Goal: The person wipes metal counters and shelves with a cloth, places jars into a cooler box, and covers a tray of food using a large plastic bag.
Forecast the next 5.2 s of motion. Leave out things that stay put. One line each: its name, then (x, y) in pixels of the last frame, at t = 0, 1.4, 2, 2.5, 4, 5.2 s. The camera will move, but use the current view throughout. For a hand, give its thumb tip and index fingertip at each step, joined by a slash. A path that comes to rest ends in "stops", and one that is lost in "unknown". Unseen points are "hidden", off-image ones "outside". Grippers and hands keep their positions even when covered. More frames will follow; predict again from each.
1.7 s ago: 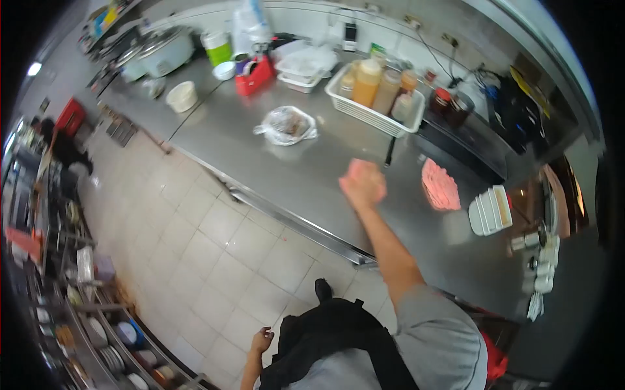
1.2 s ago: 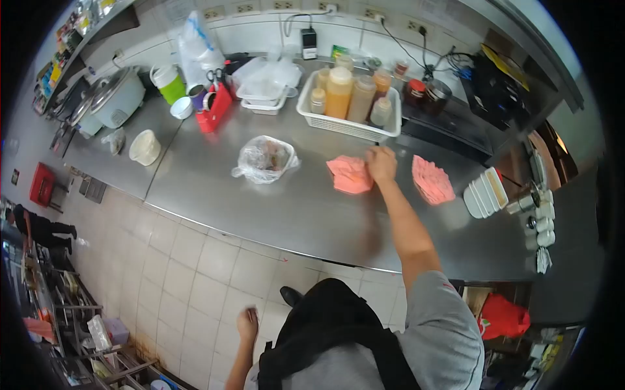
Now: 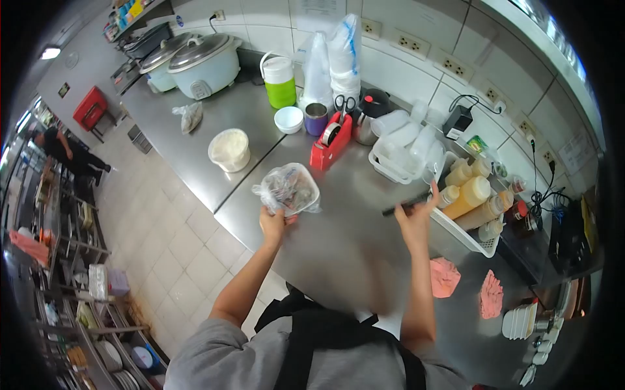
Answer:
crumpled pink cloth: (443, 277) (443, 277) (431, 257) (420, 274) stops
white food container with plastic wrapping: (289, 189) (272, 181) stops
left hand: (282, 210)/(277, 203) (216, 156)/(213, 163) (380, 251)/(378, 246) (419, 387)/(419, 385) unknown
right hand: (402, 203)/(429, 184) (381, 174)/(386, 166) (421, 262)/(429, 255) outside unknown

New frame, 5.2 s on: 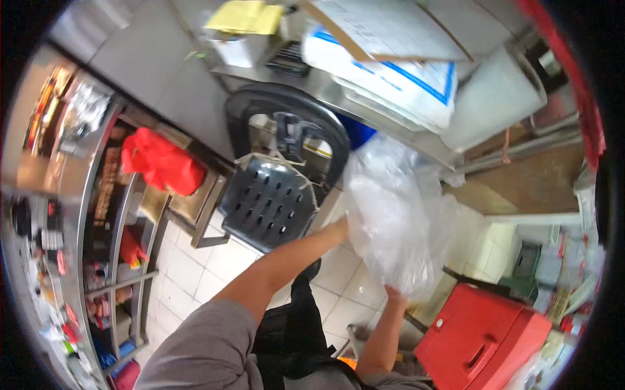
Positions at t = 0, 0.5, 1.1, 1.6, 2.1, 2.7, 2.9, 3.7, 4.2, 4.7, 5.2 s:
large clear plastic bag: (398, 216) (237, 277) (112, 371) (119, 356) (147, 384) outside outside outside stops
left hand: (378, 216)/(385, 210) (183, 301)/(193, 289) (129, 388)/(113, 378) (133, 380)/(131, 381) outside outside outside outside outside outside outside
right hand: (410, 265)/(403, 254) (311, 319)/(313, 305) (126, 368)/(111, 359) (99, 333)/(90, 323) (142, 344)/(139, 345) outside unknown

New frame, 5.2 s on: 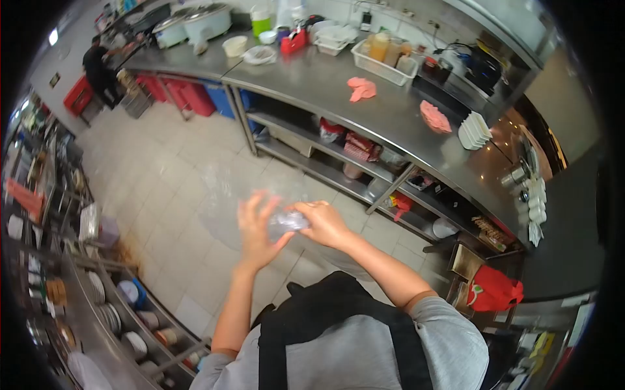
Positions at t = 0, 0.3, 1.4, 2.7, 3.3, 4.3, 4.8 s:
large clear plastic bag: (273, 214) (356, 192) (365, 62) (377, 81) (392, 81) (381, 92) (375, 98)
left hand: (291, 239)/(273, 201) (266, 214)/(255, 159) (319, 5)/(317, 4) (355, 44)/(349, 34) (363, 40)/(369, 36) (372, 60)/(371, 63) (375, 54)/(377, 53)
right hand: (304, 231)/(297, 204) (436, 173)/(423, 170) (433, 50)/(438, 54) (416, 96)/(423, 92) (437, 58)/(437, 53) (421, 61)/(421, 58) (402, 69)/(400, 73)

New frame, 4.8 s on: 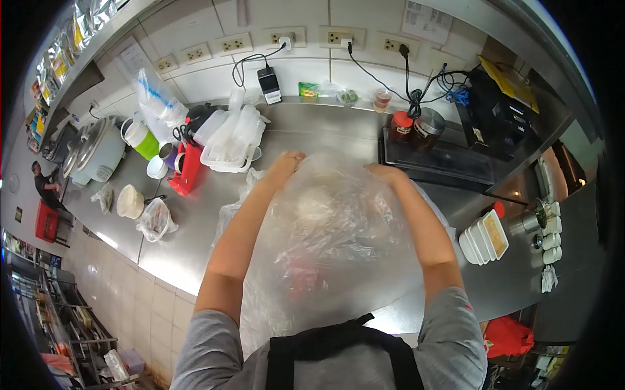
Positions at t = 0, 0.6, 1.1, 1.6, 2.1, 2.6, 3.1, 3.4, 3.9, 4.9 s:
large clear plastic bag: (327, 239) (331, 244) (318, 251) (319, 236) (322, 214) (322, 210) (306, 220) (309, 223) (335, 204) (329, 203)
left hand: (304, 172)/(306, 161) (299, 178)/(303, 172) (220, 334)/(217, 311) (227, 249)/(204, 251) (278, 211)/(280, 193) (282, 208)/(283, 191) (206, 265)/(194, 268) (221, 252)/(210, 245) (288, 179)/(290, 169) (295, 182)/(299, 178)
right hand: (359, 175)/(358, 175) (367, 189)/(361, 183) (451, 257)/(468, 228) (427, 232)/(441, 228) (391, 225)/(389, 224) (383, 224)/(386, 222) (407, 256)/(410, 247) (388, 269)/(401, 258) (380, 253)/(385, 246) (410, 183)/(415, 180)

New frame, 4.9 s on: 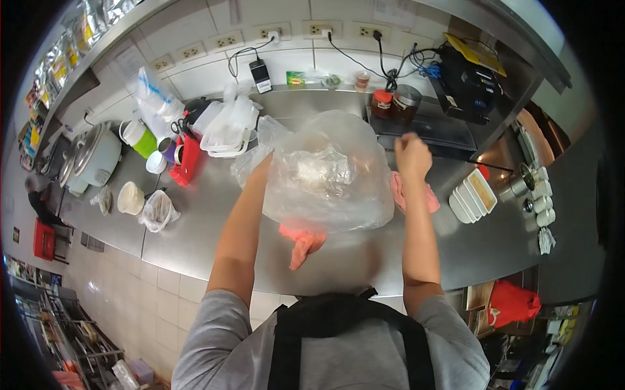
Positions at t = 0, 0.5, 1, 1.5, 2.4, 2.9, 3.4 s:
large clear plastic bag: (322, 173) (309, 176) (320, 172) (331, 167) (336, 171) (329, 166) (331, 167)
left hand: (290, 156)/(293, 154) (242, 164)/(246, 156) (274, 153)/(279, 156) (282, 159)/(283, 155) (276, 156)/(278, 145) (282, 207)/(280, 204) (281, 147)/(283, 149)
right hand: (392, 140)/(397, 139) (274, 148)/(283, 148) (285, 134)/(289, 130) (378, 153)/(375, 155) (393, 192)/(392, 188) (352, 214)/(356, 216) (406, 193)/(408, 188)

